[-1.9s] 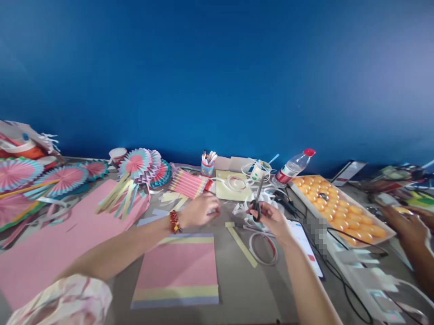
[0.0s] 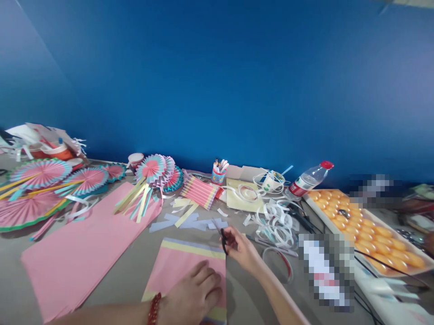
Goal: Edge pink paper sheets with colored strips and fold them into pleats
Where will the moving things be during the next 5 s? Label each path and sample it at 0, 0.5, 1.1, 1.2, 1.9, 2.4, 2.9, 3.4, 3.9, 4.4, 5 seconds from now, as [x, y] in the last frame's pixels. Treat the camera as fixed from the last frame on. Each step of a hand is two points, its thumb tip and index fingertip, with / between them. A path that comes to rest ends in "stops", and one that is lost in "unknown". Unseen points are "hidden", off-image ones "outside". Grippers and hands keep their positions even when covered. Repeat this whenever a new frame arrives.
black-handled scissors: [223, 237] [219, 240] [233, 223] [234, 220] [235, 234] [236, 241] [235, 240] [236, 241] [236, 241] [236, 241] [238, 238]
flat pink sheet edged with yellow and purple strips: [188, 278] [188, 277] [205, 245] [207, 240] [208, 247] stops
left hand: outside/[222, 293] outside/[224, 290] [200, 260]/[211, 262] [199, 246]/[205, 247] [210, 211]/[206, 212] [214, 214]/[210, 215] [212, 216]/[215, 210] [212, 216]/[215, 210] [213, 216]/[215, 210] [212, 216]/[215, 210] [210, 213]/[214, 206]
right hand: [225, 247]/[223, 238] [224, 249]/[223, 240] [229, 236]/[232, 227] [230, 232]/[234, 225] [240, 247]/[238, 242] [242, 254]/[235, 247] [240, 255]/[235, 248] [240, 255]/[236, 248] [239, 254]/[236, 248] [235, 253]/[237, 249] [246, 252]/[237, 248]

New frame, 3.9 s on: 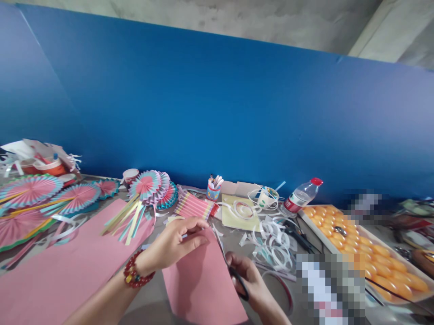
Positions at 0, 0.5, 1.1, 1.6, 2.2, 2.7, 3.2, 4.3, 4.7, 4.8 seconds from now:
flat pink sheet edged with yellow and purple strips: [201, 277] [201, 277] [198, 275] [198, 276] [199, 276] [199, 276] [199, 276] [194, 257] [178, 246] [179, 246]
left hand: [205, 237]/[208, 231] [204, 238]/[207, 231] [202, 234]/[206, 226] [204, 236]/[208, 232] [206, 238]/[209, 234] [207, 239]/[209, 235] [206, 238]/[210, 234] [195, 224]/[197, 219] [178, 207]/[180, 202] [179, 208]/[180, 202]
right hand: [232, 281]/[230, 274] [228, 280]/[231, 274] [239, 279]/[230, 274] [237, 282]/[231, 275] [235, 280]/[231, 274] [235, 280]/[230, 274] [234, 280]/[230, 273] [242, 274]/[233, 272] [247, 293]/[235, 284] [247, 293]/[234, 284]

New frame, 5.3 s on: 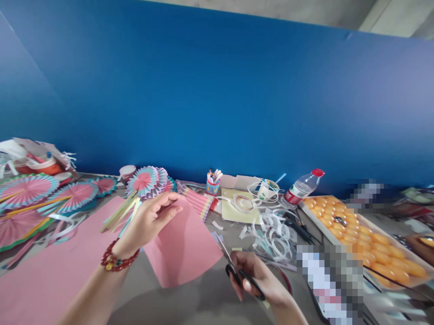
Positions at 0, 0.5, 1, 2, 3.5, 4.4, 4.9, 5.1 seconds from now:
black-handled scissors: [233, 264] [232, 264] [232, 265] [232, 263] [240, 237] [233, 239] [231, 237] [229, 235]
flat pink sheet edged with yellow and purple strips: [180, 242] [181, 242] [181, 242] [182, 242] [188, 289] [189, 293] stops
left hand: [178, 207]/[180, 201] [178, 207]/[180, 200] [178, 206]/[180, 200] [178, 208]/[180, 200] outside outside/[221, 301] outside/[222, 300] outside/[223, 301]
right hand: [248, 288]/[235, 278] [246, 290]/[235, 279] [245, 288]/[235, 278] [247, 288]/[235, 276] [235, 239]/[240, 245] [236, 244]/[240, 243] [235, 240]/[234, 239] [234, 238]/[232, 236]

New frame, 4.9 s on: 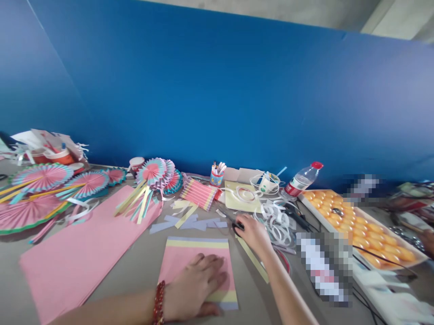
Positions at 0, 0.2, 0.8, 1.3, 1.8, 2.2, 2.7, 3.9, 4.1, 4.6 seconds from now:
flat pink sheet edged with yellow and purple strips: [197, 269] [197, 270] [197, 270] [197, 270] [197, 270] [197, 270] [197, 274] [195, 270] [203, 275] [203, 251]
left hand: [222, 318]/[227, 275] [223, 318]/[228, 275] [222, 313]/[228, 276] [222, 315]/[229, 276] outside/[229, 276] [221, 324]/[229, 276] [212, 266]/[215, 249] [180, 246]/[185, 241] [182, 257]/[190, 243] [199, 302]/[200, 286]
right hand: [238, 227]/[237, 225] [237, 224]/[235, 223] [233, 225]/[230, 223] [235, 226]/[232, 224] [237, 226]/[234, 227] [235, 225]/[232, 227] [224, 235]/[222, 236] [225, 258]/[224, 249] [233, 253]/[232, 253] [229, 266]/[229, 257]

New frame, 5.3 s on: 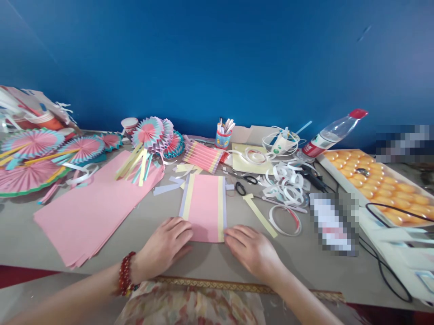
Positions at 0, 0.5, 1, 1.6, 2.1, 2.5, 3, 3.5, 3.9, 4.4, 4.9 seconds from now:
left hand: [191, 243]/[192, 239] [187, 246]/[188, 250] [180, 243]/[185, 249] [180, 240]/[182, 244] [180, 239]/[181, 244] [182, 238]/[181, 243] [182, 236]/[181, 242] [181, 238]/[180, 243] [182, 238]/[181, 242] stops
right hand: [231, 242]/[224, 241] [232, 246]/[227, 249] [232, 244]/[229, 248] [232, 238]/[233, 245] [231, 237]/[233, 243] [229, 239]/[233, 243] [229, 238]/[232, 242] [230, 239]/[233, 243] [229, 238]/[233, 241] [207, 170]/[206, 169] [209, 166]/[208, 167]

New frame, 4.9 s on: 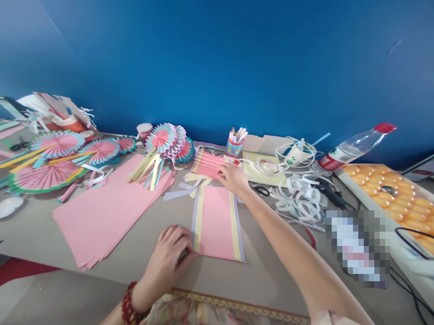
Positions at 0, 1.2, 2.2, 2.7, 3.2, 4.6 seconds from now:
flat pink sheet edged with yellow and purple strips: [217, 223] [217, 210] stops
pleated pink sheet with colored edges: [214, 166] [218, 195] [221, 242] [216, 238] [218, 238] [216, 263]
left hand: [193, 248]/[191, 252] [184, 245]/[187, 232] [200, 244]/[205, 242] [200, 242]/[202, 238] [205, 232]/[219, 217] [211, 265]/[211, 264]
right hand: [219, 174]/[218, 175] [242, 200]/[244, 203] [229, 252]/[227, 235] [219, 258]/[218, 214] [217, 256]/[218, 216] [227, 263]/[230, 276]

